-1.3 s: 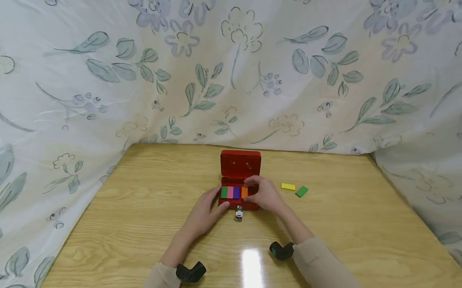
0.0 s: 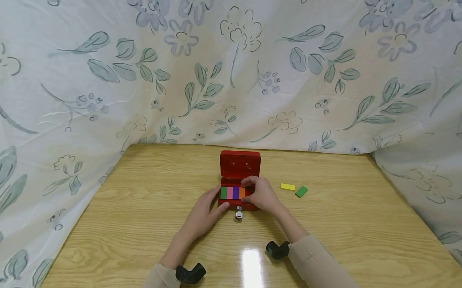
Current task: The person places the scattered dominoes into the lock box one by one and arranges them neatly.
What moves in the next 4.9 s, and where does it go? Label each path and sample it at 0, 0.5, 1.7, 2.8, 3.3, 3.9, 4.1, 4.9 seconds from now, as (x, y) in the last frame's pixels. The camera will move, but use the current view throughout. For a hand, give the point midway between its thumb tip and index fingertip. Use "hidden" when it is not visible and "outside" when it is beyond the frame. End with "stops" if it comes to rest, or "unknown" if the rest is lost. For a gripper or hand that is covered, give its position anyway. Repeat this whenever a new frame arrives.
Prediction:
right hand: (242, 193) (242, 193) (245, 193) (267, 188) (284, 188) (303, 187) stops

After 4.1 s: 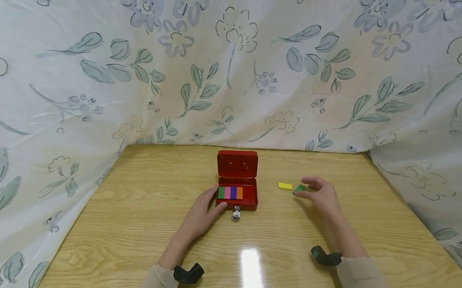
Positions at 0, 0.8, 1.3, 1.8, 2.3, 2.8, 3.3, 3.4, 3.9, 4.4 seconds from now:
green domino: (299, 190) (299, 191) (299, 191) (298, 191) (298, 191) (298, 191) (298, 191) (297, 191) (292, 191) (282, 194)
right hand: (301, 186) (300, 190) (299, 190) (298, 190) (298, 190) (299, 190) (299, 191) (298, 191) (293, 190) (283, 193)

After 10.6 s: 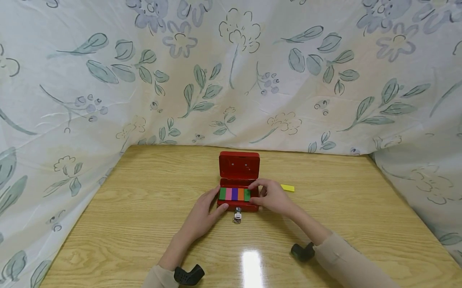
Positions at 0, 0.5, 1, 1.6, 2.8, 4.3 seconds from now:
right hand: (251, 196) (256, 193) (263, 190) (287, 186) (290, 191) (285, 195)

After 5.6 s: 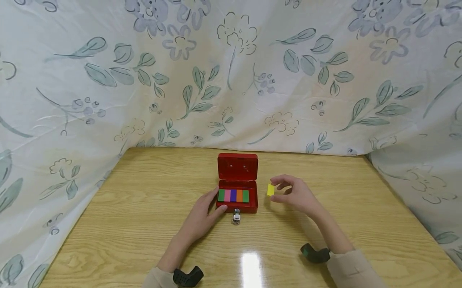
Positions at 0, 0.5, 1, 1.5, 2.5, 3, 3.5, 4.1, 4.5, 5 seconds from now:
yellow domino: (271, 190) (260, 192) (252, 194) (250, 195) (249, 195) (248, 196) (250, 196) stops
right hand: (272, 191) (261, 192) (253, 195) stops

